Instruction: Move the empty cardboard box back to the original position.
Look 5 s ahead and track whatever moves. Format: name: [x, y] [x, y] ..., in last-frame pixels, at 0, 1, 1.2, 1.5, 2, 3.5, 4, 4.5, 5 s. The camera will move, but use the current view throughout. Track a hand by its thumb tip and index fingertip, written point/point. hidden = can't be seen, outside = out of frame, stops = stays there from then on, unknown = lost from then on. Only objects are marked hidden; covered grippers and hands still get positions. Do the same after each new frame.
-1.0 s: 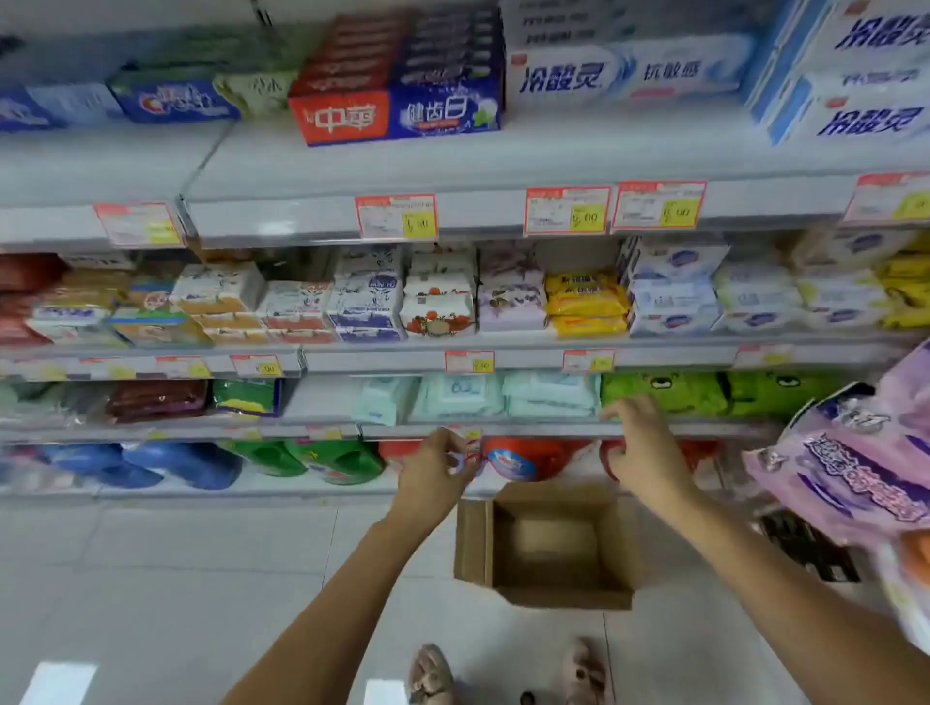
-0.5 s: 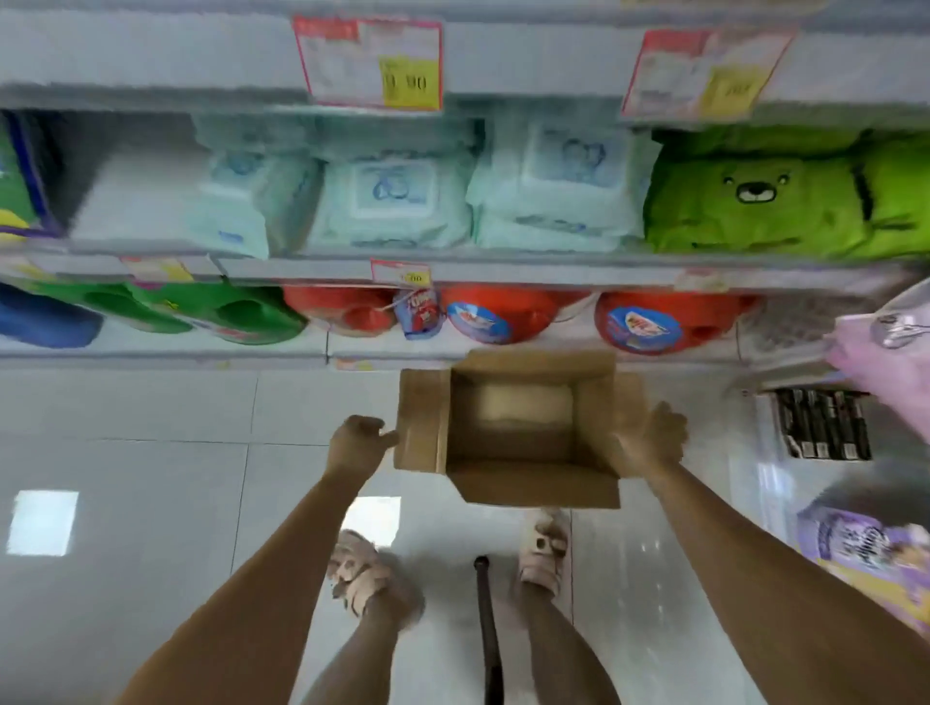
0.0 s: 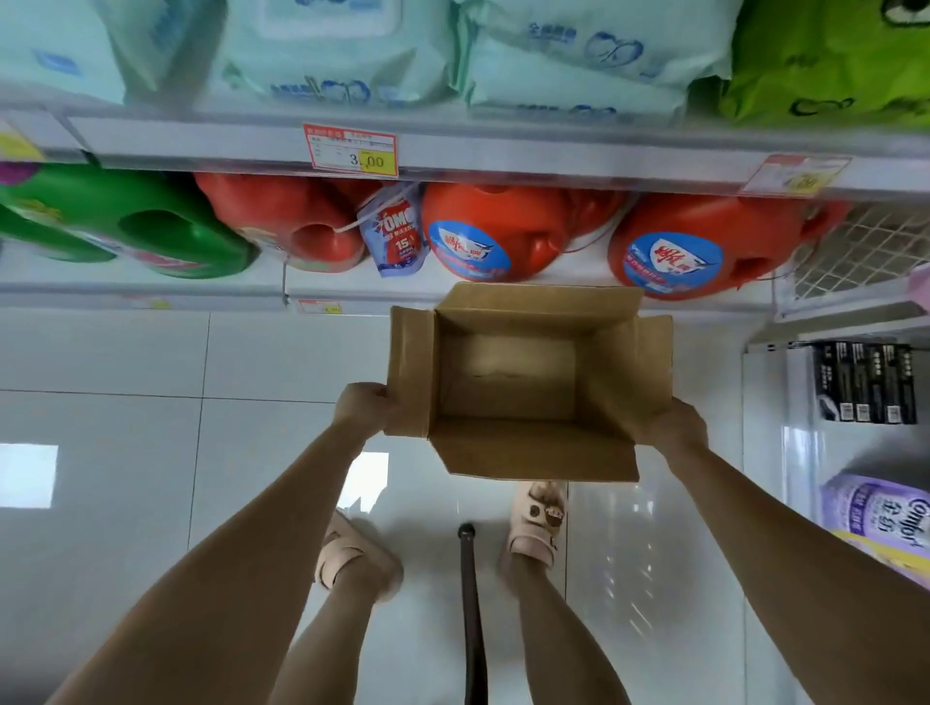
empty open cardboard box: [529, 381] outside outside outside hidden outside outside outside outside
left hand: [390, 408]/[396, 407] outside outside outside unknown
right hand: [648, 422]/[653, 418] outside outside unknown

